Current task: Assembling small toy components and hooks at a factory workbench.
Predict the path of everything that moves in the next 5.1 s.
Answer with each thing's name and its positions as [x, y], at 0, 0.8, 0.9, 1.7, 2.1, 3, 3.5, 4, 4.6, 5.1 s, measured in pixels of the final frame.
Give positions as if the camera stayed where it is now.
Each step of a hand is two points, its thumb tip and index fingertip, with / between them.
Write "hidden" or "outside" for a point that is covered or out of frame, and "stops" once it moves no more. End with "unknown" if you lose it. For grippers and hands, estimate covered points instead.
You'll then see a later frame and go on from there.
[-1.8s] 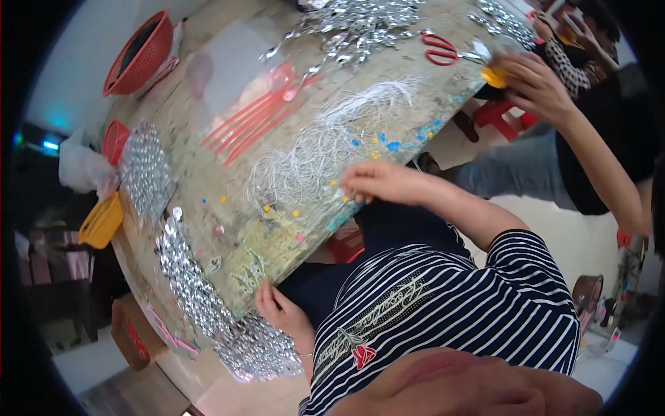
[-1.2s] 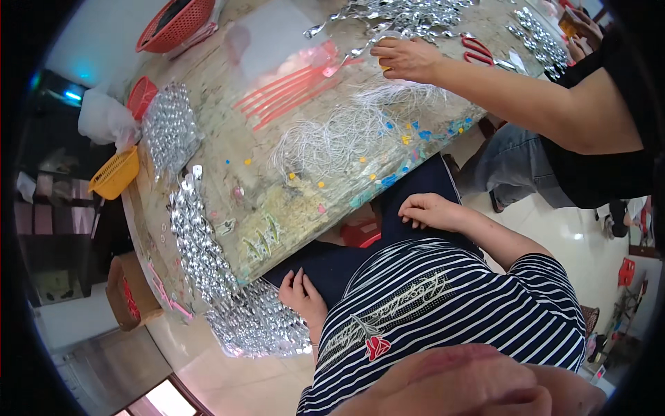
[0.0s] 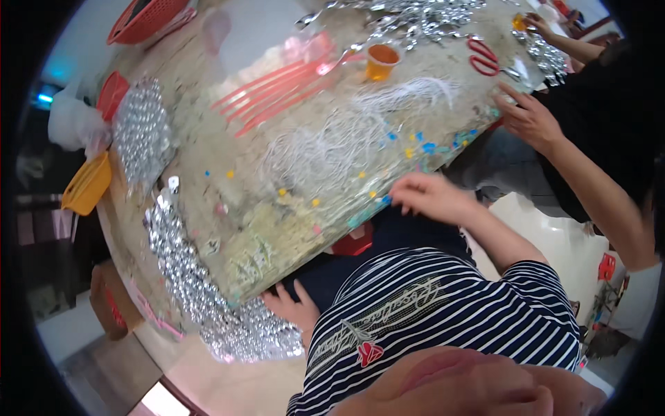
clear plastic cup of tea: [381, 61] [381, 61] [381, 61] [387, 58] [442, 76] [487, 89] stops
left hand: [295, 282]/[275, 280] [295, 289]/[275, 285] [295, 289]/[275, 285] [293, 290]/[274, 284] [291, 290]/[272, 284] [291, 285]/[272, 280] [294, 280]/[274, 276] [298, 292]/[277, 288] [295, 312]/[277, 307] [291, 305]/[274, 299]
right hand: [397, 195]/[392, 196] [371, 73]/[387, 48] [370, 73]/[385, 48] [379, 69]/[387, 42] [433, 84]/[440, 61] [478, 97]/[488, 79] [471, 168]/[467, 173] [423, 205]/[427, 215] [411, 204]/[419, 213] [350, 55]/[345, 39]

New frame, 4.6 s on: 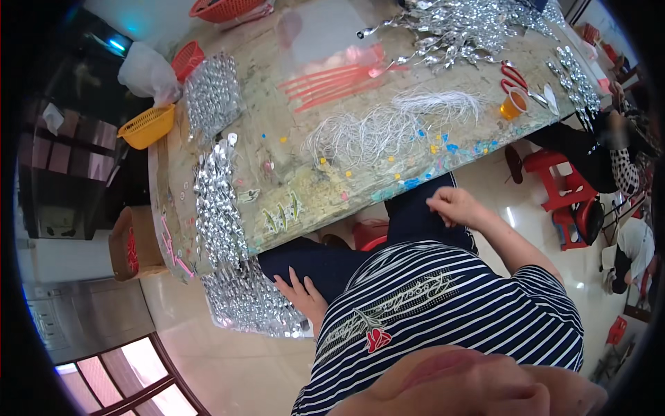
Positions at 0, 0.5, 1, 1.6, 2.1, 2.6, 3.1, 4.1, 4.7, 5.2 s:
twisted silver spiral strip: [398, 62] [399, 63] [398, 37] [340, 202] [330, 226] [339, 232] [328, 218] [349, 242] [358, 233] [369, 235]
thin white string: hidden hidden hidden hidden hidden [329, 139] [347, 216] [375, 239] [391, 235] [413, 235]
left hand: [306, 280]/[291, 271] [304, 273]/[290, 263] [303, 272]/[289, 262] [294, 264]/[277, 255] [332, 238]/[327, 222] [338, 252]/[340, 243] [342, 237]/[335, 222] [354, 251]/[353, 251] [364, 243]/[361, 245] [373, 246]/[369, 247]
right hand: [430, 195]/[436, 207] [397, 66]/[395, 53] [400, 38]/[398, 38] [351, 162]/[344, 171] [343, 186]/[341, 177] [328, 140]/[333, 135] [357, 211]/[358, 213] [388, 239]/[392, 238] [413, 233]/[414, 233] [440, 228]/[439, 226]

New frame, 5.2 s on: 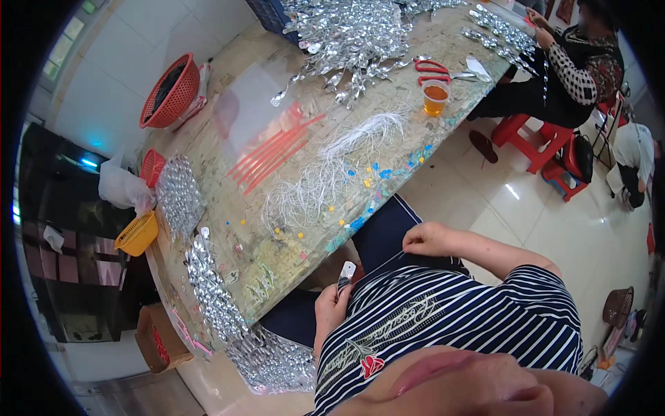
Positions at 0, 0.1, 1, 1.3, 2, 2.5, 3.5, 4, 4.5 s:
thin white string: [382, 266] [389, 261] [403, 247] [405, 247] [340, 268] [341, 267] [342, 268] [343, 268] [346, 273]
left hand: [349, 288]/[347, 289] [350, 289]/[348, 290] [350, 293]/[350, 292] [351, 295]/[351, 298] [336, 288]/[334, 273] [341, 293]/[330, 271] [345, 296]/[334, 275] [347, 296]/[338, 275] [352, 296]/[343, 277]
right hand: [407, 251]/[406, 248] [414, 246]/[413, 243] [353, 292]/[351, 288] [355, 291]/[353, 288] [349, 268]/[348, 267] [350, 269]/[350, 268] stops

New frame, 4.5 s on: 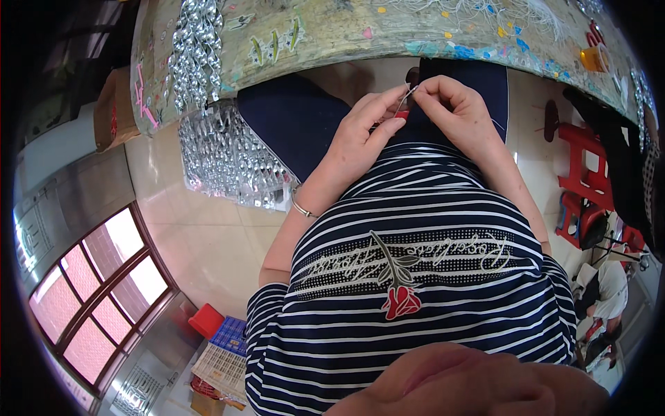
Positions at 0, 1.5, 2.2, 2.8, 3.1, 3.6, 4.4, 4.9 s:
twisted silver spiral strip: [401, 102] [413, 110] [409, 102] [389, 102] [389, 94] [374, 83] [327, 138] [300, 172]
thin white string: [412, 92] [428, 107] [425, 110] [413, 110] [396, 107] [390, 98] [406, 105] [404, 103]
left hand: [400, 124]/[405, 94] [400, 133]/[415, 108] [395, 125]/[408, 97] [378, 126]/[390, 98] [378, 118]/[389, 89] [367, 115]/[374, 84] [400, 115]/[403, 109] [378, 117]/[380, 115]
right hand: [418, 97]/[416, 96] [436, 92]/[432, 92] [443, 111]/[444, 116] [433, 104]/[428, 109] [407, 97]/[403, 107] [410, 96]/[408, 107] [411, 95]/[415, 103] [435, 98]/[431, 92]

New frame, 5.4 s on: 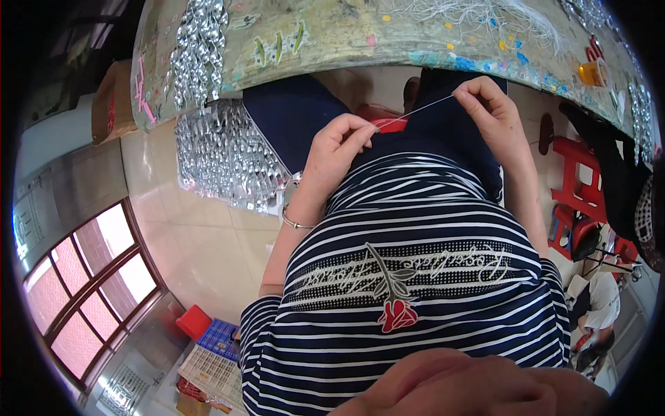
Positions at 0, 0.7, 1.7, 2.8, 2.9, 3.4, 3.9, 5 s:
twisted silver spiral strip: [296, 179] [311, 165] [314, 166] [313, 167] [312, 167] [308, 173] [307, 174] [304, 176]
left hand: [371, 131]/[372, 133] [399, 111]/[403, 112] [402, 115]/[406, 116] [403, 115]/[406, 114] [398, 112]/[401, 114] stops
right hand: [461, 95]/[460, 97] [419, 108]/[421, 106] [421, 103]/[421, 103] [418, 102]/[418, 104] [419, 101]/[415, 102] [417, 102]/[401, 100] [416, 103]/[409, 103] [417, 114]/[417, 110]

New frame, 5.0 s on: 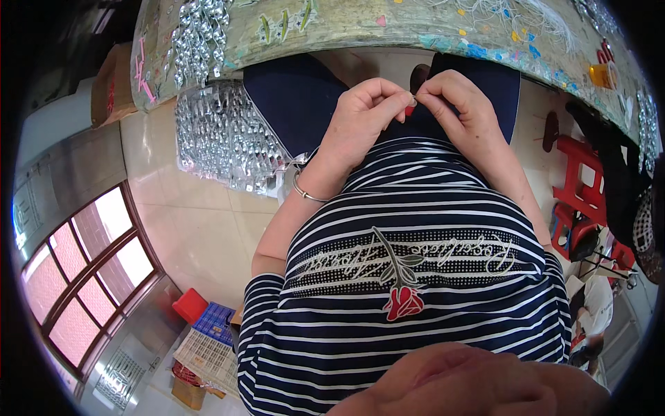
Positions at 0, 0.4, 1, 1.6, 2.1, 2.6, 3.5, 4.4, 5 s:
twisted silver spiral strip: [306, 157] [309, 155] [310, 153] [304, 154] [314, 150] [311, 153] [311, 150] [314, 151] [319, 147]
thin white string: [415, 98] [416, 96] [415, 95] [426, 93] [419, 89] [403, 84] [410, 95] stops
right hand: [426, 98]/[426, 94] [427, 97]/[428, 93] [427, 97]/[418, 87] [452, 86]/[449, 92] [435, 94]/[430, 95] [419, 104]/[416, 98] [416, 92]/[417, 90] [424, 99]/[421, 92] [422, 100]/[421, 92]

